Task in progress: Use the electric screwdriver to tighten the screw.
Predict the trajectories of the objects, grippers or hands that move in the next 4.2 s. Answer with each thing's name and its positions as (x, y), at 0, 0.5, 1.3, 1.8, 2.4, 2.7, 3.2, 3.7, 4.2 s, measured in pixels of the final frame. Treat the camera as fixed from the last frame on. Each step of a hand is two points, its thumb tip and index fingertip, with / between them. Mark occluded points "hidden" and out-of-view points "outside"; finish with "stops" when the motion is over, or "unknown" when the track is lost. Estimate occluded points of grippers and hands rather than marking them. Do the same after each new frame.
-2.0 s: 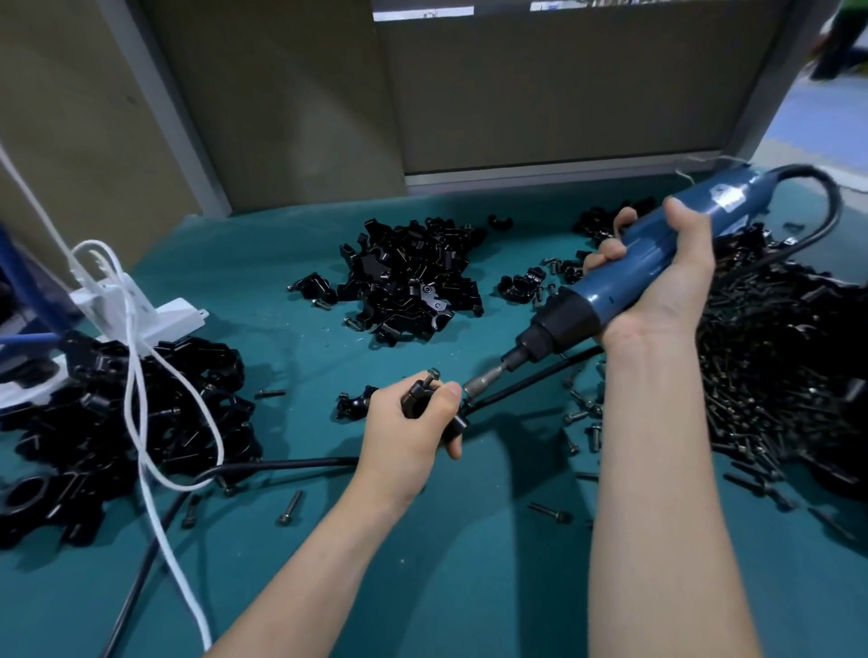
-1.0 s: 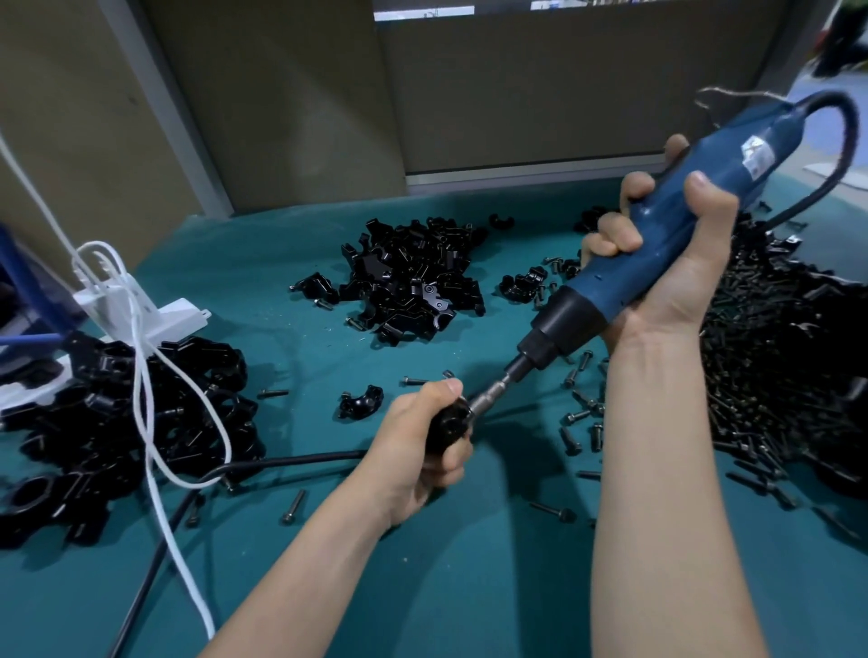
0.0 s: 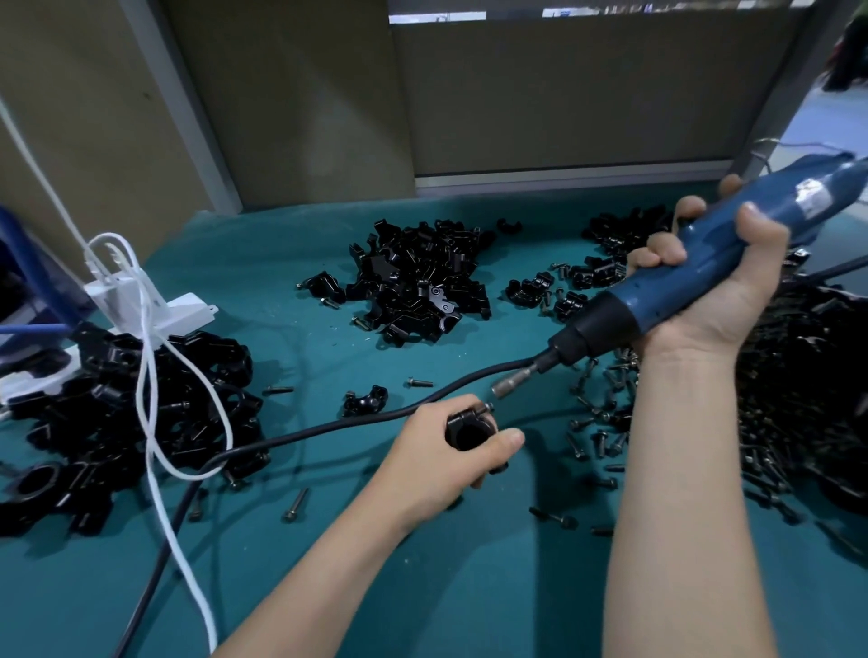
blue electric screwdriver: (685, 269) (665, 268) (649, 272) (646, 276) (635, 275) (631, 274) (625, 276) (678, 285) (663, 262)
black plastic clamp with screws: (469, 430) (463, 427) (460, 427) (462, 428) (460, 427) (460, 426) (457, 425) (439, 427) (416, 391)
left hand: (524, 434)/(492, 449) (508, 429)/(479, 448) (501, 423)/(453, 435) (502, 427)/(461, 444) (500, 423)/(461, 446) (499, 422)/(454, 441) (498, 419)/(446, 435) (467, 388)/(469, 415) (395, 332)/(443, 370)
right hand: (727, 212)/(719, 187) (700, 211)/(689, 185) (673, 215)/(665, 202) (666, 222)/(654, 213) (655, 222)/(642, 214) (651, 221)/(637, 215) (647, 222)/(634, 217) (733, 217)/(702, 206) (688, 206)/(663, 200)

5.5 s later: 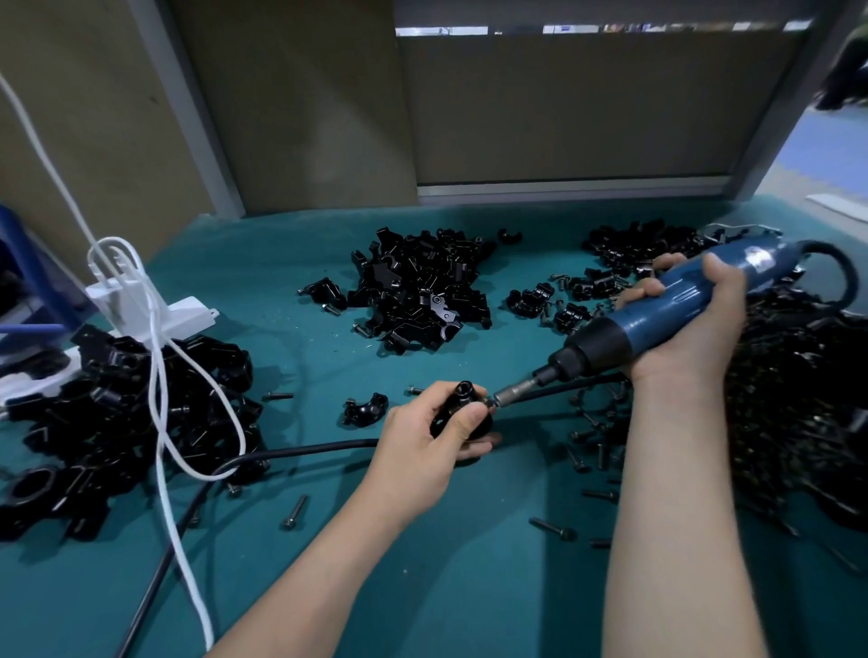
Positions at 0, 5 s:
blue electric screwdriver: (658, 312) (683, 306)
right hand: (690, 253)/(681, 261) (717, 254)/(698, 248)

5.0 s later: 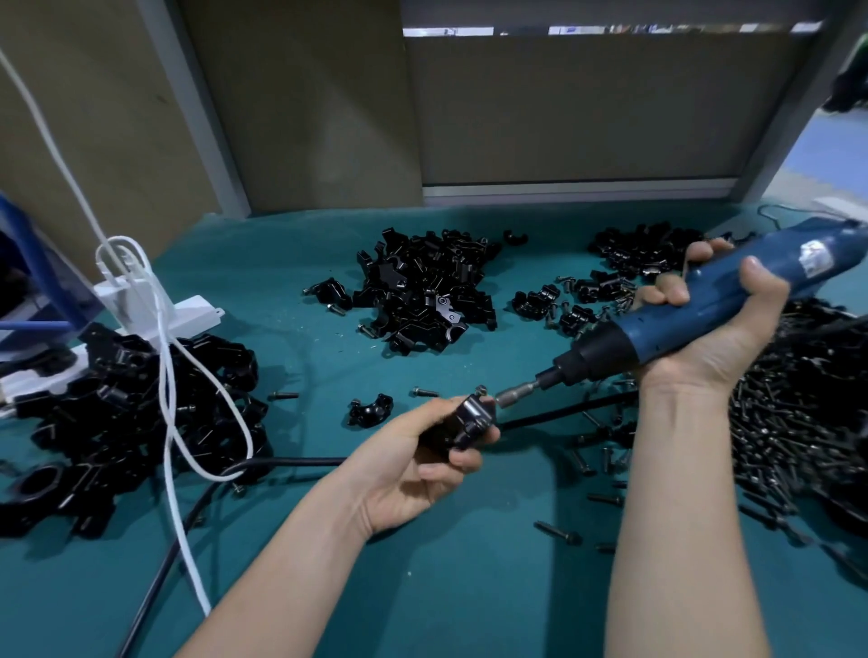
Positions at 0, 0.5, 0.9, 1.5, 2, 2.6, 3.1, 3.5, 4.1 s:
blue electric screwdriver: (692, 309) (690, 318) (686, 324) (676, 327) (664, 328) (661, 322) (657, 322) (655, 318) (646, 308)
black plastic clamp with screws: (461, 425) (467, 399) (452, 391) (464, 406) (470, 422) (467, 425) (464, 424) (462, 424) (455, 415)
left hand: (470, 406)/(494, 411) (463, 381)/(491, 386) (469, 380)/(474, 379) (506, 413)/(487, 387) (495, 438)/(499, 417) (486, 444)/(490, 428) (473, 450)/(488, 427) (471, 448)/(487, 424) (478, 450)/(485, 424)
right hand: (727, 258)/(707, 251) (727, 273)/(709, 264) (725, 277)/(709, 268) (725, 277)/(700, 274) (701, 278)/(683, 277) (690, 272)/(673, 267) (689, 276)/(672, 266) (688, 267)/(673, 257) (682, 258)/(668, 243)

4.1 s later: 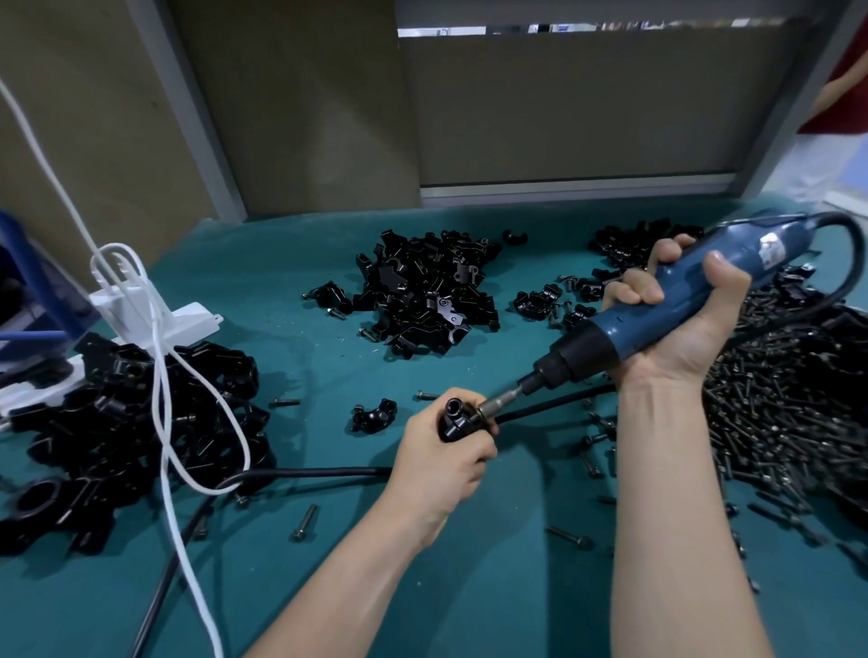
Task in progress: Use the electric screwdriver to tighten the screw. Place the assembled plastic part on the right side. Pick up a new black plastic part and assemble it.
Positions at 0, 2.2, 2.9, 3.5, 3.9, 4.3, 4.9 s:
blue electric screwdriver: (654, 307) (569, 373) (563, 376) (573, 377) stops
black plastic clamp body: hidden hidden (542, 300) (533, 305) (531, 299) (464, 318) (437, 390)
small black plastic clamp cap: hidden hidden hidden (663, 309) (612, 304) (483, 302) (449, 377)
left hand: (484, 454)/(492, 428) (555, 252)/(558, 231) (553, 254)/(534, 275) (529, 321)/(523, 296) (538, 303)/(529, 284) (470, 316)/(475, 296) (434, 402)/(441, 362)
right hand: (691, 255)/(675, 240) (581, 309)/(627, 308) (605, 301)/(633, 282) (635, 294)/(646, 288) (587, 296)/(598, 271) (482, 316)/(465, 280) (460, 395)/(447, 349)

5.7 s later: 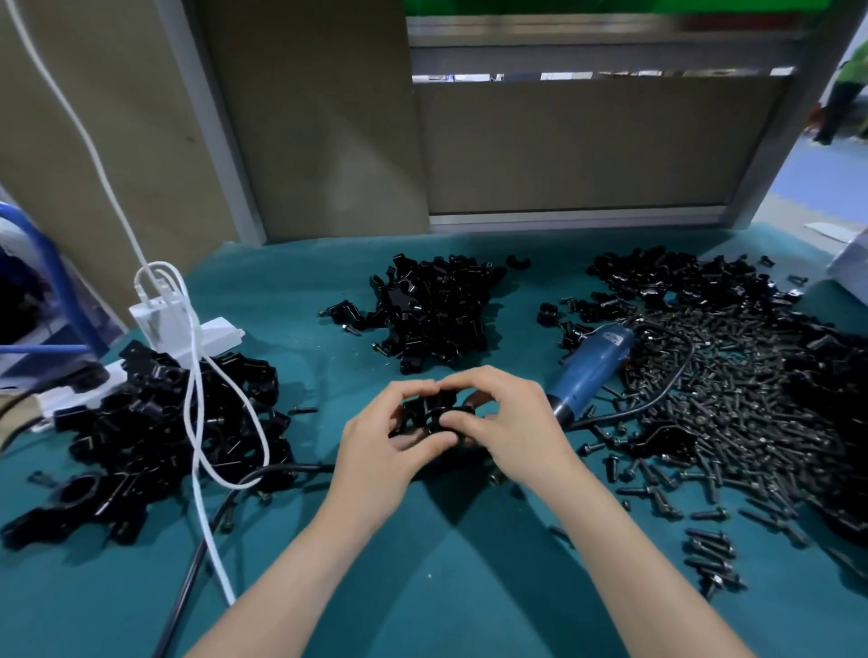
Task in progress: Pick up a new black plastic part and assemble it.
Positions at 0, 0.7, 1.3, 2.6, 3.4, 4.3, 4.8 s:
black plastic clamp body: (420, 417) (431, 411) (443, 415) (424, 419) (428, 427) (444, 420) (443, 420)
small black plastic clamp cap: (439, 404) (448, 402) (457, 409) hidden hidden (459, 417) (457, 414)
left hand: (451, 435)/(440, 394) (443, 431)/(441, 404) (444, 436)/(445, 404) (447, 435)/(444, 421) (448, 438)/(447, 421) (449, 442)/(449, 412) (450, 436)/(447, 412)
right hand: (441, 415)/(431, 390) (449, 422)/(447, 392) (460, 435)/(457, 398) (442, 404)/(430, 407) (412, 427)/(423, 422) (454, 384)/(474, 391) (587, 434)/(573, 433)

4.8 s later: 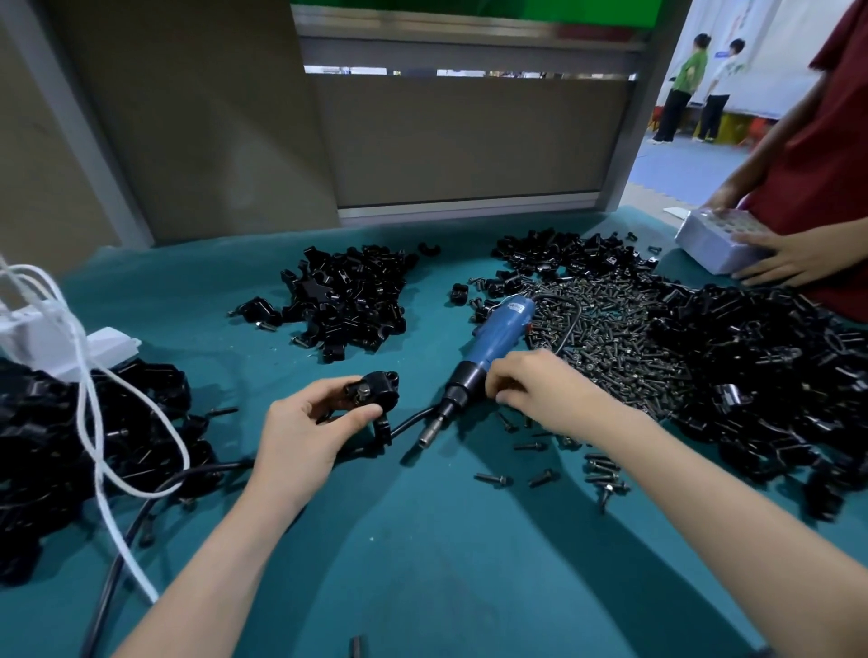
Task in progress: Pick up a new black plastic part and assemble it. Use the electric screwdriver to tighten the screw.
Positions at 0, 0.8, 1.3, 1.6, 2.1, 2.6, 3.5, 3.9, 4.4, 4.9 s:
blue electric screwdriver: (486, 355) (486, 355) (486, 355) (486, 355) (486, 355) (486, 355) (481, 340) (503, 297) (518, 300) (503, 292)
small black plastic clamp cap: (382, 387) (383, 386) (386, 388) (387, 387) (385, 388) (373, 371) (366, 388) (382, 392) (384, 399) (380, 400)
dark metal screw: (492, 479) (496, 479) (397, 373) hidden hidden hidden hidden hidden hidden hidden
left hand: (378, 410)/(372, 386) (377, 407)/(373, 383) (380, 413)/(375, 384) (380, 412)/(375, 384) (379, 409)/(372, 380) (395, 371)/(389, 336) (390, 388)/(378, 385) (402, 398)/(401, 391) (406, 403)/(399, 397) (403, 404)/(393, 401)
right hand: (501, 391)/(490, 392) (476, 483)/(470, 462) (402, 352)/(389, 359) (404, 350)/(390, 360) (370, 366)/(396, 369) (375, 347)/(369, 368) (466, 331)/(519, 331) (502, 251)/(488, 262) (521, 253)/(512, 260) (491, 252)/(498, 251)

